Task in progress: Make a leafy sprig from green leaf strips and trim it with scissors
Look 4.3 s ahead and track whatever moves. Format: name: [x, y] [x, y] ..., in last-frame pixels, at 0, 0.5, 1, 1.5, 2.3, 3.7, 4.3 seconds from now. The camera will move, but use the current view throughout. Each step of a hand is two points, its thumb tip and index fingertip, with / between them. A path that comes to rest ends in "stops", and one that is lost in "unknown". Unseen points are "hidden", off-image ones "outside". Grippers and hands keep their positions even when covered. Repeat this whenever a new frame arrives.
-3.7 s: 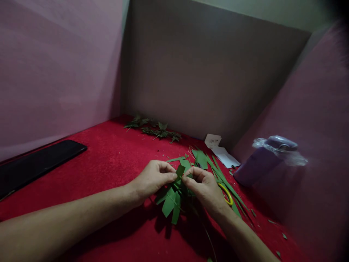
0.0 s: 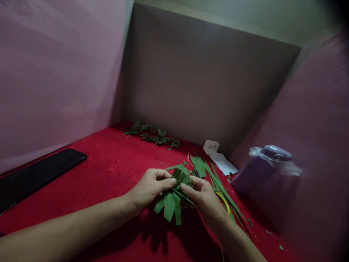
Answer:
woven green leaf sprig: [173, 194] [178, 185] [178, 185] [178, 185] [179, 183] [173, 190] [172, 191]
left hand: [178, 178]/[174, 185] [176, 174]/[174, 175] [177, 179]/[177, 176] [180, 181]/[180, 180] [177, 176]/[173, 177] stops
right hand: [181, 185]/[180, 186] [188, 178]/[185, 177] [186, 179]/[184, 181] [183, 180]/[182, 182] [186, 178]/[182, 177] [179, 183]/[181, 188] [179, 184]/[181, 189]

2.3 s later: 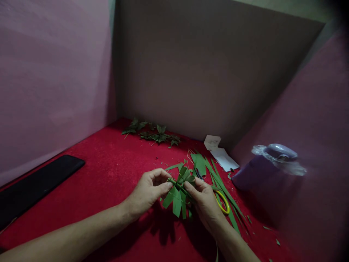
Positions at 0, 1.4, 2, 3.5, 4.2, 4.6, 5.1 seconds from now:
woven green leaf sprig: [178, 190] [172, 198] [171, 199] [173, 203] [173, 201] stops
left hand: [176, 184]/[173, 185] [173, 186]/[172, 184] [173, 186]/[172, 187] [173, 183]/[168, 185] [172, 183]/[167, 185] [172, 183]/[166, 186] [170, 178]/[166, 179]
right hand: [185, 183]/[182, 181] [179, 190]/[181, 195] [178, 190]/[181, 195] [178, 190]/[181, 195] [178, 189]/[183, 192] [179, 190]/[183, 194] [178, 189]/[183, 196]

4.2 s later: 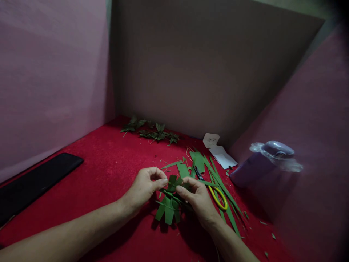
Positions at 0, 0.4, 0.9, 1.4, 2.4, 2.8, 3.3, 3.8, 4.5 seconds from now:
woven green leaf sprig: [172, 198] [172, 198] [173, 197] [181, 186] [173, 179] [173, 180] [173, 178] stops
left hand: [171, 180]/[166, 182] [170, 181]/[165, 183] [169, 175]/[165, 176] [177, 183]/[171, 182] [174, 179]/[169, 171] [174, 184]/[169, 173] [174, 181]/[169, 171] [173, 181]/[170, 172] [173, 179]/[166, 168]
right hand: [177, 186]/[181, 189] [177, 187]/[181, 191] [177, 186]/[182, 193] [186, 178]/[188, 180] [180, 182]/[179, 189] [180, 182]/[179, 189] [178, 184]/[176, 192] [176, 185]/[175, 187] [176, 185]/[177, 190]

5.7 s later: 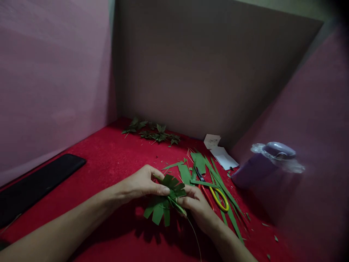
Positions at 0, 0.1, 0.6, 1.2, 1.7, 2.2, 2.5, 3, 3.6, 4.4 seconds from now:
woven green leaf sprig: [167, 198] [167, 199] [165, 195] [165, 195] [165, 198] [164, 195] [164, 196] [167, 189] [165, 196] [167, 196]
left hand: [171, 191]/[172, 190] [172, 192]/[175, 193] [171, 188]/[175, 189] [171, 187]/[174, 189] [172, 193]/[172, 195] [169, 190]/[171, 190] [171, 190]/[172, 190] [168, 179]/[167, 177] [173, 182]/[168, 184] [174, 177]/[172, 179]
right hand: [175, 199]/[176, 202] [175, 199]/[174, 201] [175, 198]/[177, 203] [177, 201]/[179, 205] [178, 202]/[181, 205] [179, 202]/[180, 203] [177, 190]/[179, 198] [180, 185]/[181, 192] [177, 189]/[181, 198] [177, 186]/[182, 192]

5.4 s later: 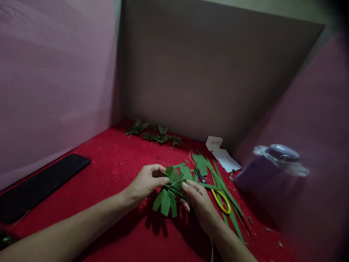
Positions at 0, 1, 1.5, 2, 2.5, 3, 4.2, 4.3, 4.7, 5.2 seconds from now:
woven green leaf sprig: [170, 189] [179, 177] [176, 179] [177, 179] stops
left hand: [173, 180]/[169, 177] [174, 179]/[170, 182] [170, 171]/[168, 174] [175, 182]/[175, 186] [173, 175]/[175, 188] [172, 179]/[169, 184] [175, 188]/[174, 188] [175, 186]/[174, 187] [174, 188]/[173, 187] [169, 181]/[168, 183]
right hand: [183, 183]/[183, 194] [184, 182]/[183, 184] [182, 184]/[183, 189] [183, 182]/[181, 185] [179, 186]/[177, 189] [182, 183]/[182, 191] [180, 189]/[183, 195] [179, 189]/[183, 195] [179, 191]/[181, 197] [181, 191]/[184, 196]

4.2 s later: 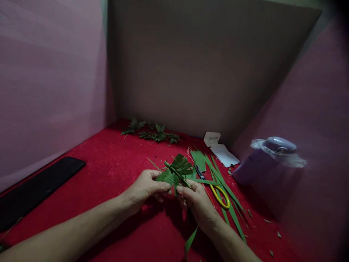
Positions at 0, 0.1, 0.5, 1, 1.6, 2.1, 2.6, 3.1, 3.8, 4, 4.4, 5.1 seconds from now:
woven green leaf sprig: [176, 173] [176, 173] [175, 174] [176, 174] [177, 174] [177, 175] [174, 178] [174, 181] stops
left hand: [172, 186]/[172, 186] [173, 184]/[171, 185] [172, 186]/[171, 185] [166, 179]/[166, 182] [170, 178]/[168, 180] [171, 179]/[168, 179] [169, 177]/[164, 180] [173, 181]/[168, 185] [173, 183]/[169, 185] [172, 184]/[168, 185] [175, 182]/[169, 179] [173, 180]/[168, 172]
right hand: [178, 187]/[181, 193] [177, 187]/[181, 193] [177, 189]/[179, 195] [179, 188]/[182, 194] [175, 188]/[176, 190] [177, 189]/[180, 193] [180, 183]/[179, 184] [176, 188]/[178, 187] [175, 190]/[174, 181] stops

